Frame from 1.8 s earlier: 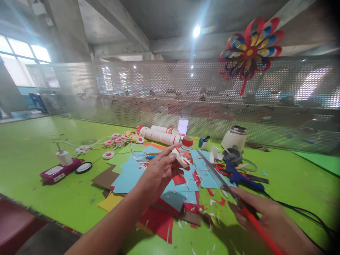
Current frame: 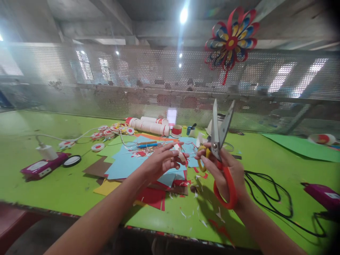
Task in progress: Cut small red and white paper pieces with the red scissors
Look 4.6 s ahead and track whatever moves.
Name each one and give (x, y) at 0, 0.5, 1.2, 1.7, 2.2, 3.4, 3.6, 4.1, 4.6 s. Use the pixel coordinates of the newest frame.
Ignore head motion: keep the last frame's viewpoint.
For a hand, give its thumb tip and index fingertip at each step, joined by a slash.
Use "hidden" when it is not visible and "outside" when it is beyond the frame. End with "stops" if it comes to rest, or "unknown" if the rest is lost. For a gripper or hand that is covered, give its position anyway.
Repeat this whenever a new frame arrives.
red-handled scissors: (217, 152) (194, 165) (195, 169) stops
round white paper cup base: (180, 154) (168, 141) (173, 142) (172, 142) (174, 146) (177, 153) (175, 149) stops
left hand: (180, 152)/(184, 144) (166, 149)/(170, 130) (171, 151)/(175, 135) (172, 151)/(174, 135) (176, 151)/(171, 138) (176, 153)/(179, 151) (171, 148)/(176, 146) (169, 148)/(179, 148) (169, 146)/(176, 147)
right hand: (203, 158)/(204, 146) (201, 171)/(196, 164) (202, 176)/(196, 166) (200, 175)/(195, 165) (199, 175)/(195, 167) (201, 177)/(197, 163) (200, 177)/(197, 168) (201, 179)/(198, 167) (199, 172)/(198, 163)

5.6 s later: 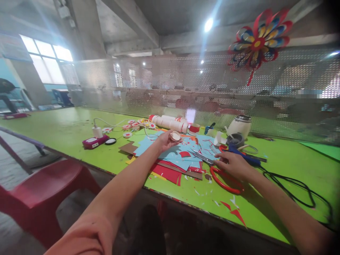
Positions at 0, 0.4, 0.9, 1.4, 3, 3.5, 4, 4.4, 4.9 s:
red-handled scissors: (210, 163) (210, 163) (210, 163) (210, 162) (231, 146) (225, 150) (224, 150) stops
round white paper cup base: (175, 137) (176, 140) (180, 140) (171, 138) (168, 139) (157, 138) (146, 137) (138, 137) (138, 137)
left hand: (174, 131)/(180, 134) (179, 138)/(181, 137) (181, 138)/(185, 138) (176, 135)/(175, 135) (167, 138)/(169, 136) unknown
right hand: (215, 160)/(215, 158) (220, 154)/(218, 157) (222, 150)/(225, 156) (221, 161)/(218, 160) (226, 151)/(228, 141) (224, 152)/(222, 144) stops

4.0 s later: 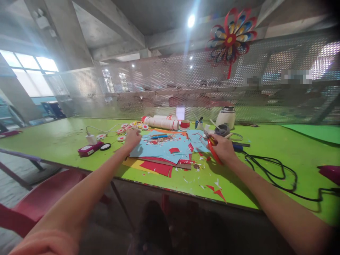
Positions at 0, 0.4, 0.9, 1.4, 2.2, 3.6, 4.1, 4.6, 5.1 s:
red-handled scissors: (209, 140) (208, 141) (207, 141) (211, 137) (207, 138) (211, 137) (213, 135) (202, 147) (197, 152)
round white paper cup base: (139, 138) (131, 139) stops
small red paper piece: (174, 150) (174, 150) (180, 145) (195, 141) (195, 146) (197, 147) (193, 139) (169, 117) (173, 119)
left hand: (143, 135)/(144, 134) (179, 151)/(174, 149) (181, 148)/(178, 143) (197, 147)/(191, 143) (197, 145)/(194, 147) (194, 146)/(193, 148) (190, 139)/(188, 140) (168, 121)/(167, 121) (172, 122)/(171, 124)
right hand: (209, 143)/(207, 136) (209, 143)/(207, 137) (208, 143)/(206, 137) (201, 139)/(203, 136) (199, 145)/(199, 137) (203, 143)/(202, 136) (205, 138)/(203, 133) (194, 148)/(195, 148) (189, 152)/(189, 154)

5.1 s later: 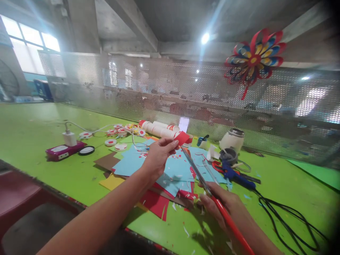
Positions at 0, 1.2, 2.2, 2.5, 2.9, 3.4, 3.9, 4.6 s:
small red paper piece: (183, 138) (187, 146) (189, 146) stops
left hand: (179, 142)/(178, 143) (185, 147)/(182, 149) (187, 150)/(184, 152) stops

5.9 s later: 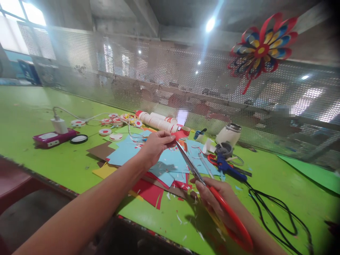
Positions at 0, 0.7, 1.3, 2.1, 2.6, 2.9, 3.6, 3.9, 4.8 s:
red-handled scissors: (202, 181) (225, 166) (231, 167) (220, 167) (221, 168) (218, 174) (217, 173) (215, 174) (222, 169)
small red paper piece: (180, 135) (204, 174) (207, 178) (202, 171) (202, 172) (202, 172) (203, 172) (203, 173) (199, 167)
left hand: (176, 137)/(173, 139) (203, 174)/(197, 176) (206, 179)/(199, 173) (203, 172)/(194, 169) (201, 171)/(195, 170) (201, 173)/(195, 170) (203, 174)/(199, 172) (201, 173)/(199, 171) (199, 167)/(194, 167)
right hand: (195, 184)/(191, 192) (211, 173)/(212, 164) (214, 178)/(213, 164) (204, 178)/(208, 159) (202, 178)/(214, 157) (200, 181)/(214, 154) (199, 181)/(207, 159) (198, 180)/(203, 164) (208, 173)/(209, 160)

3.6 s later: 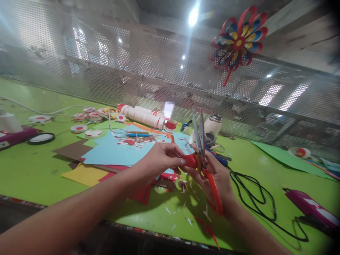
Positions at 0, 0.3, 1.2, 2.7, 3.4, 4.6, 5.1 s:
red-handled scissors: (202, 160) (201, 161) (207, 155) (192, 168) (212, 148) (214, 154) (209, 159)
small red paper piece: (190, 161) (189, 162) (186, 156) (169, 128) (186, 150) (202, 170) (200, 179)
left hand: (189, 162)/(185, 161) (188, 162)/(185, 161) (185, 157)/(180, 157) (167, 128)/(165, 129) (184, 150)/(180, 153) (198, 170)/(194, 170) (200, 184)/(197, 188)
right hand: (185, 170)/(193, 148) (185, 169)/(189, 153) (194, 161)/(195, 149) (185, 172)/(181, 168) (205, 155)/(200, 149) (202, 171)/(196, 143) (201, 184)/(191, 151)

